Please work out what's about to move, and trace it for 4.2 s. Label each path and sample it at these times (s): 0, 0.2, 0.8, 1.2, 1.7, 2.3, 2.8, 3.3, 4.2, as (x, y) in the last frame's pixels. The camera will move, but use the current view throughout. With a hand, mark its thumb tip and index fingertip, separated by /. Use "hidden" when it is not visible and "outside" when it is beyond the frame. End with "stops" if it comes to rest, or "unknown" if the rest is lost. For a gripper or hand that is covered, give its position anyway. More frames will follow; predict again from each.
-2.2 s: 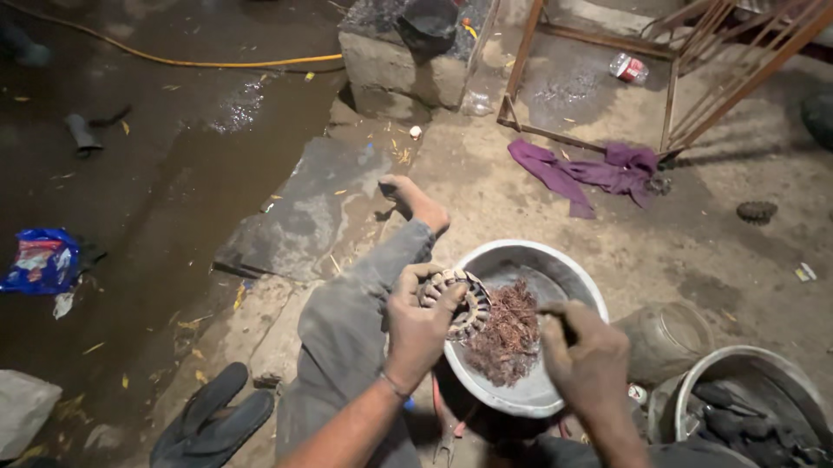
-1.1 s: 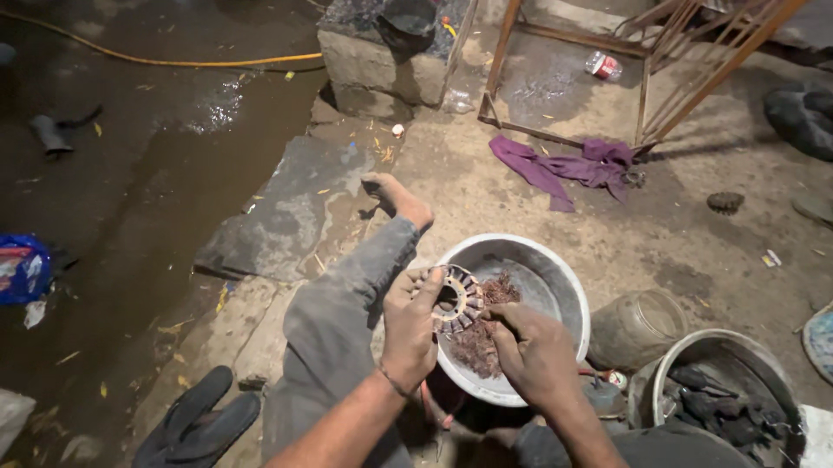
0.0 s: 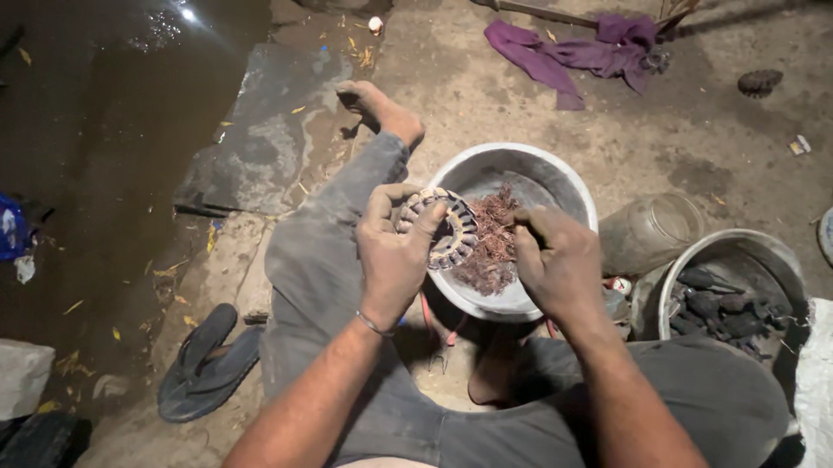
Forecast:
round motor stator with copper windings: (437, 229) (442, 233) (422, 216) (434, 226) (428, 226) (434, 227) (430, 226) (428, 215) (442, 228)
left hand: (439, 204)/(422, 192) (449, 210)/(428, 197) (411, 194)/(403, 191) (415, 198)/(415, 197) (414, 201)/(407, 194) (417, 201)/(414, 197) (413, 199)/(411, 196) (421, 191)/(410, 185) (439, 206)/(427, 197)
right hand: (519, 226)/(514, 215) (512, 224)/(509, 214) (521, 225)/(516, 217) (495, 242)/(487, 219) (483, 241)/(480, 230) (497, 240)/(494, 216) (511, 227)/(511, 221) (501, 234)/(497, 223) (513, 234)/(510, 222)

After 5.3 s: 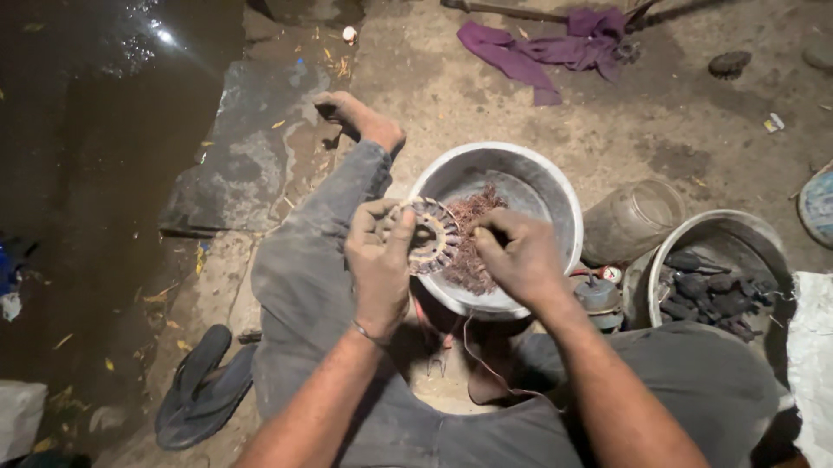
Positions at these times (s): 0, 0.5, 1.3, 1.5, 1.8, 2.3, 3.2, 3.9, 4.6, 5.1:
right hand: (479, 231)/(480, 222) (490, 232)/(487, 213) (490, 244)/(490, 235) (474, 257)/(469, 229) (491, 247)/(487, 242) (472, 255)/(467, 245) (489, 243)/(486, 231) (473, 254)/(467, 233) (466, 258)/(465, 249) (471, 260)/(465, 236)

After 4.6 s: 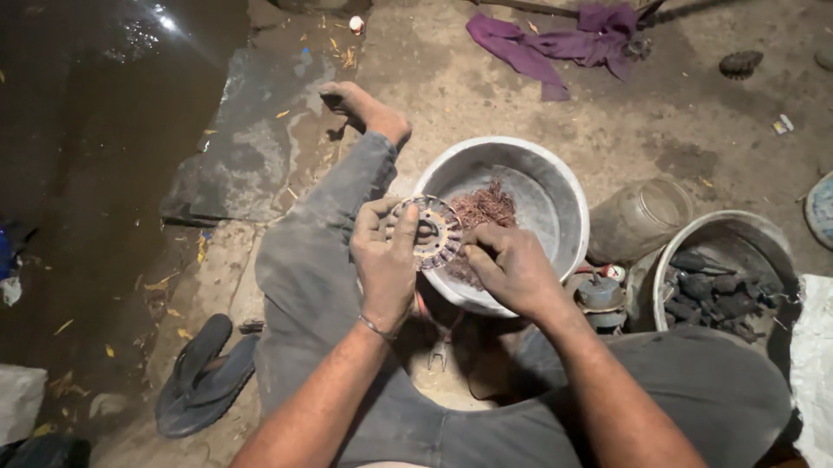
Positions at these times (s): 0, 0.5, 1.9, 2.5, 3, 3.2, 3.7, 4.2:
left hand: (414, 209)/(404, 202) (412, 206)/(405, 201) (420, 212)/(410, 206) (425, 213)/(413, 206) (423, 211)/(411, 207) (424, 214)/(418, 209) (432, 211)/(418, 205) (421, 214)/(402, 204)
right hand: (472, 249)/(471, 240) (477, 250)/(472, 226) (496, 244)/(488, 241) (497, 245)/(488, 243) (489, 251)/(486, 248) (492, 244)/(491, 239) (491, 251)/(490, 245) (486, 257)/(489, 253)

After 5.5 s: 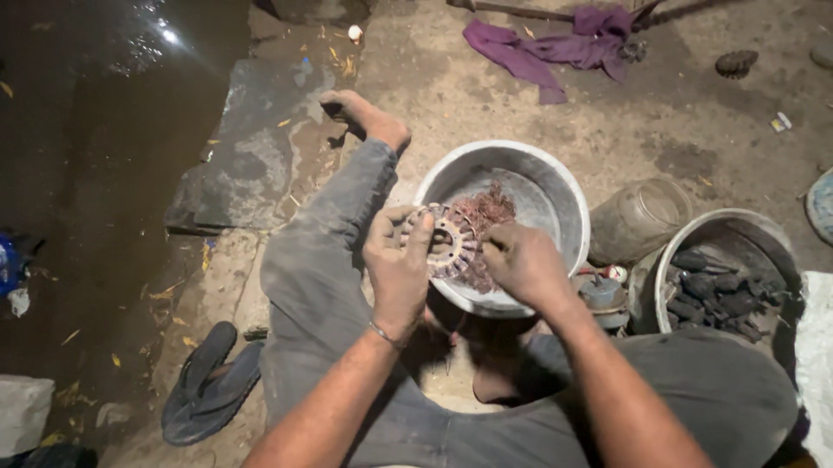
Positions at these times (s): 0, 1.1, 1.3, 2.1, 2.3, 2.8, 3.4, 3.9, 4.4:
right hand: (485, 248)/(482, 234) (492, 240)/(495, 238) (480, 247)/(477, 222) (478, 252)/(476, 243) (484, 252)/(486, 244) (507, 238)/(503, 230) (499, 241)/(495, 237) (495, 243)/(491, 238) (487, 251)/(485, 243)

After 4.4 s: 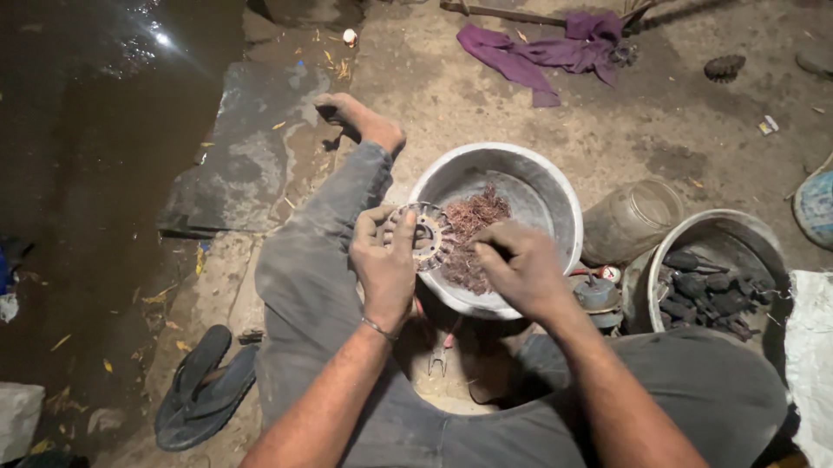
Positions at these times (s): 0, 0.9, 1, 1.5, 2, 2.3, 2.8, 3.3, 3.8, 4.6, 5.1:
left hand: (410, 214)/(399, 209) (413, 213)/(407, 208) (413, 212)/(406, 207) (408, 211)/(404, 209) (419, 217)/(412, 215) (412, 209)/(405, 210) (417, 213)/(411, 214) (410, 215)/(415, 224) (423, 219)/(416, 215) (423, 217)/(422, 217) (415, 216)/(399, 210)
right hand: (480, 251)/(479, 244) (479, 248)/(476, 228) (473, 253)/(468, 231) (479, 246)/(473, 224) (481, 245)/(479, 235) (472, 251)/(471, 232) (479, 246)/(477, 217) (473, 256)/(470, 242) (479, 244)/(476, 224) (486, 248)/(481, 237) (506, 241)/(510, 221)

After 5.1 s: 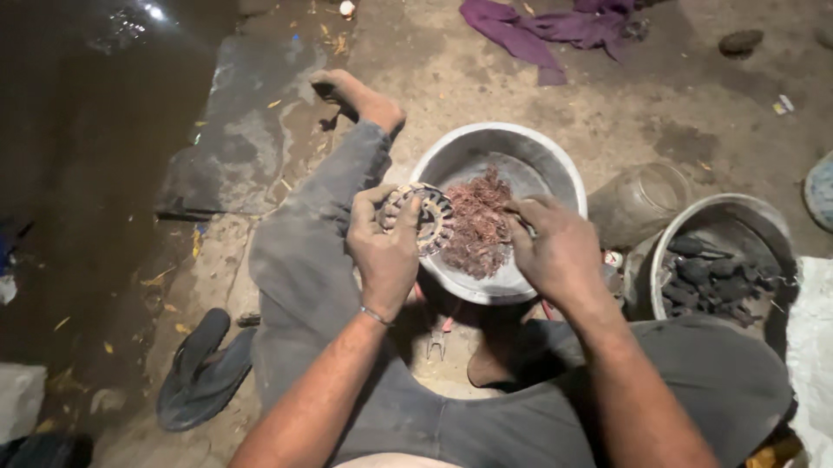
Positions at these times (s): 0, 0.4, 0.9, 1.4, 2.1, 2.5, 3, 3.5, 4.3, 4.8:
round motor stator with copper windings: (416, 220) (426, 220) (423, 225) (425, 224) (430, 228) (433, 227) (427, 220) (430, 224) stops
left hand: (412, 200)/(395, 193) (424, 200)/(407, 192) (415, 205)/(405, 204) (404, 205)/(404, 208) (423, 203)/(412, 201) (424, 201)/(416, 198) (413, 199)/(408, 199) (418, 200)/(415, 199) (415, 203)/(409, 199) (425, 199)/(419, 196)
right hand: (507, 226)/(512, 206) (495, 246)/(495, 225) (494, 241)/(507, 193) (472, 244)/(468, 224) (491, 231)/(488, 224) (476, 237)/(472, 212) (485, 234)/(484, 228) (483, 239)/(481, 211) (476, 242)/(472, 224) (479, 235)/(478, 211)

